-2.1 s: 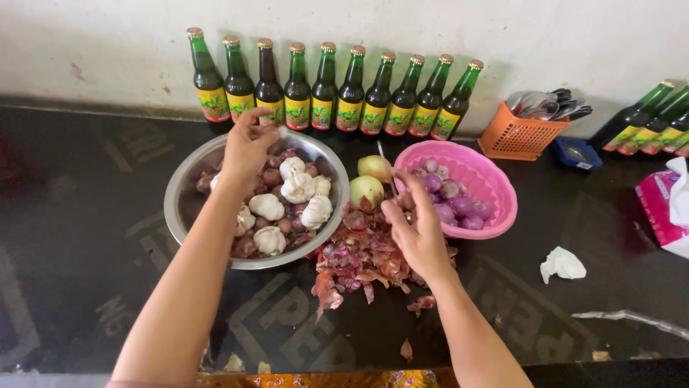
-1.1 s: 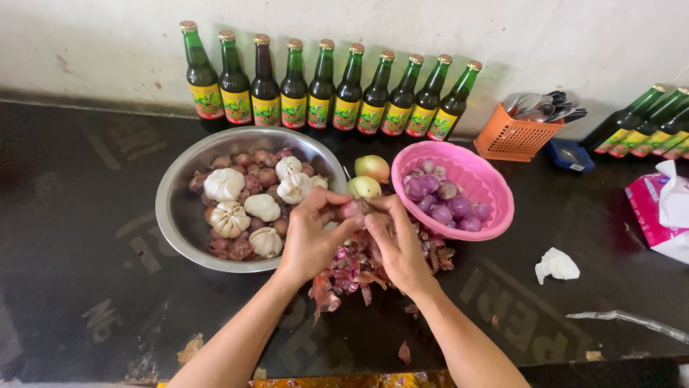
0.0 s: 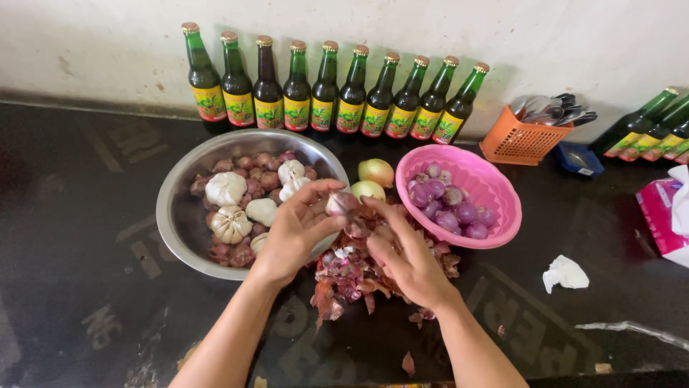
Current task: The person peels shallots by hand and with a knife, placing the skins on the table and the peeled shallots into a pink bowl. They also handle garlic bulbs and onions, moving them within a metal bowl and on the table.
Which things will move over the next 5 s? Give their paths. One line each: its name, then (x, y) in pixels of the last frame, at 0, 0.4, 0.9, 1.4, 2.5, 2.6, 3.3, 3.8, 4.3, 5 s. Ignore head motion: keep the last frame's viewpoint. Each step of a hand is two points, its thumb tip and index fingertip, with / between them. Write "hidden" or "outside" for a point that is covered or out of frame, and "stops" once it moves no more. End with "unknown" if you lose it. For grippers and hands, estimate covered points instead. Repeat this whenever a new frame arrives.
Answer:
small knife with orange handle: (362, 223) (360, 226) (375, 219) (365, 269) (366, 228) (364, 226) (350, 226) (349, 222) (353, 226) (369, 234)
pale purple shallot: (341, 205) (349, 206) (344, 205) (325, 238) (337, 196) (334, 195) (326, 202) (324, 203) (328, 207) (332, 205)
left hand: (343, 221)/(342, 187) (349, 218)/(353, 195) (347, 216)/(349, 195) (325, 249)/(321, 225) (334, 208)/(332, 180) (331, 207)/(328, 181) (328, 212)/(324, 190) (332, 215)/(319, 193) (332, 216)/(325, 193) (330, 217)/(326, 194)
right hand: (371, 241)/(365, 207) (372, 238)/(370, 213) (379, 220)/(367, 210) (366, 262)/(350, 230) (367, 211)/(353, 188) (362, 216)/(354, 183) (356, 221)/(339, 191) (349, 231)/(340, 201) (354, 224)/(343, 204) (368, 219)/(348, 205)

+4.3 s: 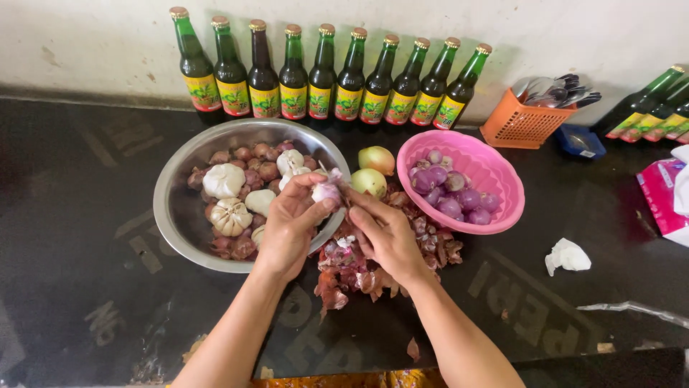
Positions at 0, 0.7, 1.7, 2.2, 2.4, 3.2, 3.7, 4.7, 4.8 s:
small knife with orange handle: (353, 213) (371, 221) (341, 207) (341, 210) (366, 223) (346, 210) (372, 223) (348, 210) (345, 211)
right hand: (354, 211)/(342, 191) (369, 205)/(348, 191) (350, 218)/(339, 201) (352, 219)/(345, 191) (366, 204)/(345, 189) (351, 221)/(339, 188) (368, 203)/(353, 187) (361, 228)/(357, 187) (363, 228)/(358, 191)

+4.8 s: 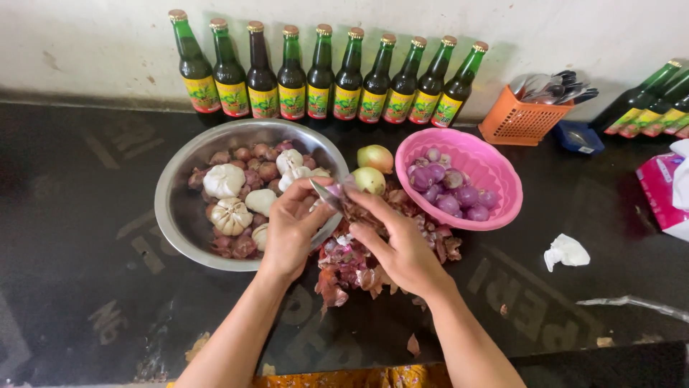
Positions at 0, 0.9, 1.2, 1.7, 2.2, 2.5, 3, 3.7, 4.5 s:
small knife with orange handle: (342, 209) (358, 211) (393, 220) (364, 213) (378, 220) (360, 215) (362, 193) (382, 198) (376, 217)
pale purple shallot: (333, 194) (343, 204) (347, 198) (348, 207) (342, 198) (348, 209) (353, 208) (346, 207) (332, 196)
left hand: (334, 205)/(330, 183) (352, 216)/(341, 193) (346, 214)/(344, 188) (355, 220)/(343, 195) (338, 201)/(335, 186) (352, 215)/(345, 197) (354, 215)/(347, 199) (349, 220)/(347, 188) (337, 214)/(298, 152)
right hand: (361, 225)/(355, 190) (360, 224)/(362, 194) (395, 211)/(382, 202) (369, 230)/(365, 204) (378, 231)/(378, 196) (364, 224)/(371, 193) (367, 193)/(365, 196) (388, 183)/(366, 196) (368, 210)/(359, 186)

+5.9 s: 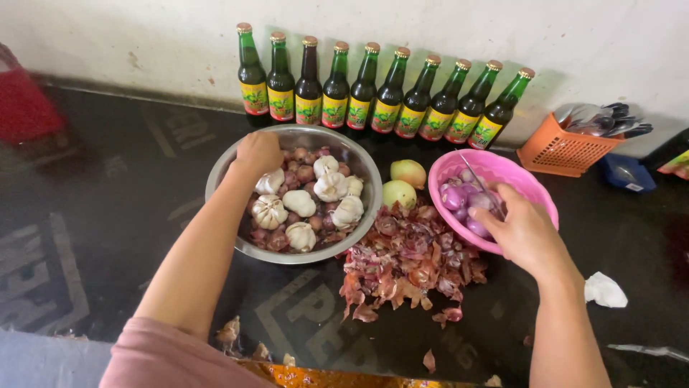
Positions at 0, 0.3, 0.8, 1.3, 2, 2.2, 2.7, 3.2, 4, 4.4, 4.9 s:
small knife with orange handle: (487, 194) (412, 194) (301, 165) (322, 143) (331, 148) (357, 149) (402, 177) (433, 215) (455, 221) (463, 207) (410, 194)
reddish purple shallot: hidden hidden hidden hidden (316, 173) (325, 165) (366, 180) (417, 193) (435, 210) (426, 193) (398, 187)
small white garlic bulb: (326, 166) (326, 166) (313, 176) (339, 185) stops
lobed white garlic bulb: (331, 186) (331, 186) (331, 199) (326, 204) stops
left hand: (280, 153)/(274, 150) (294, 165)/(297, 150) (309, 224)/(313, 207) (299, 173)/(298, 155) (317, 183)/(312, 168) (332, 182)/(328, 159) (376, 190)/(379, 164) (421, 204)/(417, 176) (437, 224)/(435, 201) (412, 193)/(425, 178) (406, 197)/(394, 176)
right hand: (473, 213)/(489, 191) (414, 221)/(416, 200) (320, 173)/(310, 165) (328, 165)/(328, 149) (326, 167)/(328, 150) (343, 166)/(340, 149) (383, 174)/(386, 175) (439, 228)/(437, 195) (461, 215)/(456, 221) (473, 196)/(462, 207) (417, 208)/(409, 186)

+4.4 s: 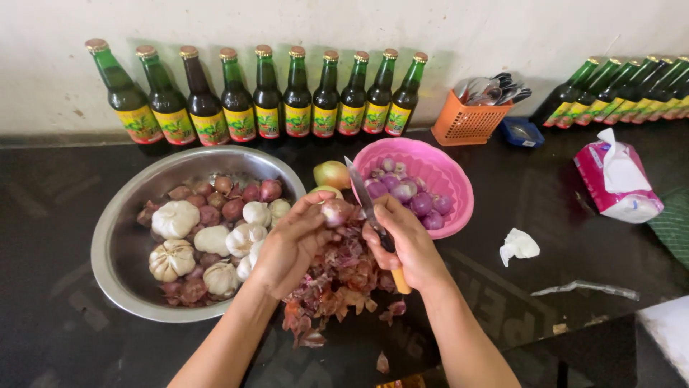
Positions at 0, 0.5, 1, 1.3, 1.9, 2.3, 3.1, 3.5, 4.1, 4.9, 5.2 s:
small knife with orange handle: (375, 219) (318, 218) (351, 210) (324, 215) (338, 230) (316, 229) (338, 224) (316, 222) (326, 225) (311, 226) (336, 224)
reddish purple shallot: (335, 212) (305, 211) (306, 213) (305, 214) (309, 220) (302, 215) stops
left hand: (320, 216)/(331, 196) (315, 221)/(298, 200) (304, 220)/(310, 198) (311, 227)/(306, 201) (310, 230)/(307, 204) (307, 224)/(305, 198) (304, 222)/(312, 206) (308, 223)/(307, 204) (309, 230)/(308, 205) (308, 230)/(305, 205) (308, 232)/(303, 192)
right hand: (381, 206)/(374, 218) (327, 232)/(317, 208) (358, 214)/(344, 203) (334, 233)/(325, 209) (342, 226)/(329, 209) (327, 241)/(320, 211) (342, 226)/(326, 213) (332, 239)/(319, 218) (334, 233)/(319, 210) (326, 242)/(314, 216) (344, 226)/(329, 203)

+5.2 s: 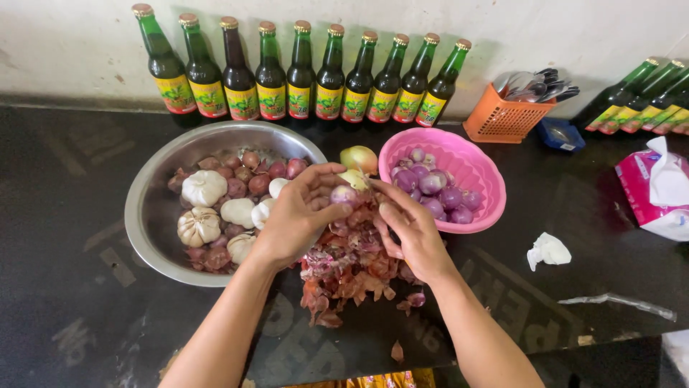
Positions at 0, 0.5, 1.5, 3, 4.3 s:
small knife with orange handle: (375, 205) (370, 205) (367, 203) (455, 135) (385, 187)
reddish purple shallot: (343, 196) (345, 196) (328, 180) (315, 173) (361, 201)
left hand: (347, 209)/(345, 169) (348, 209)/(341, 166) (336, 193)/(326, 156) (324, 183)/(307, 150) (358, 223)/(361, 169)
right hand: (384, 207)/(369, 183) (378, 211)/(363, 191) (366, 225)/(362, 182) (454, 156)/(461, 146) (391, 199)/(379, 176)

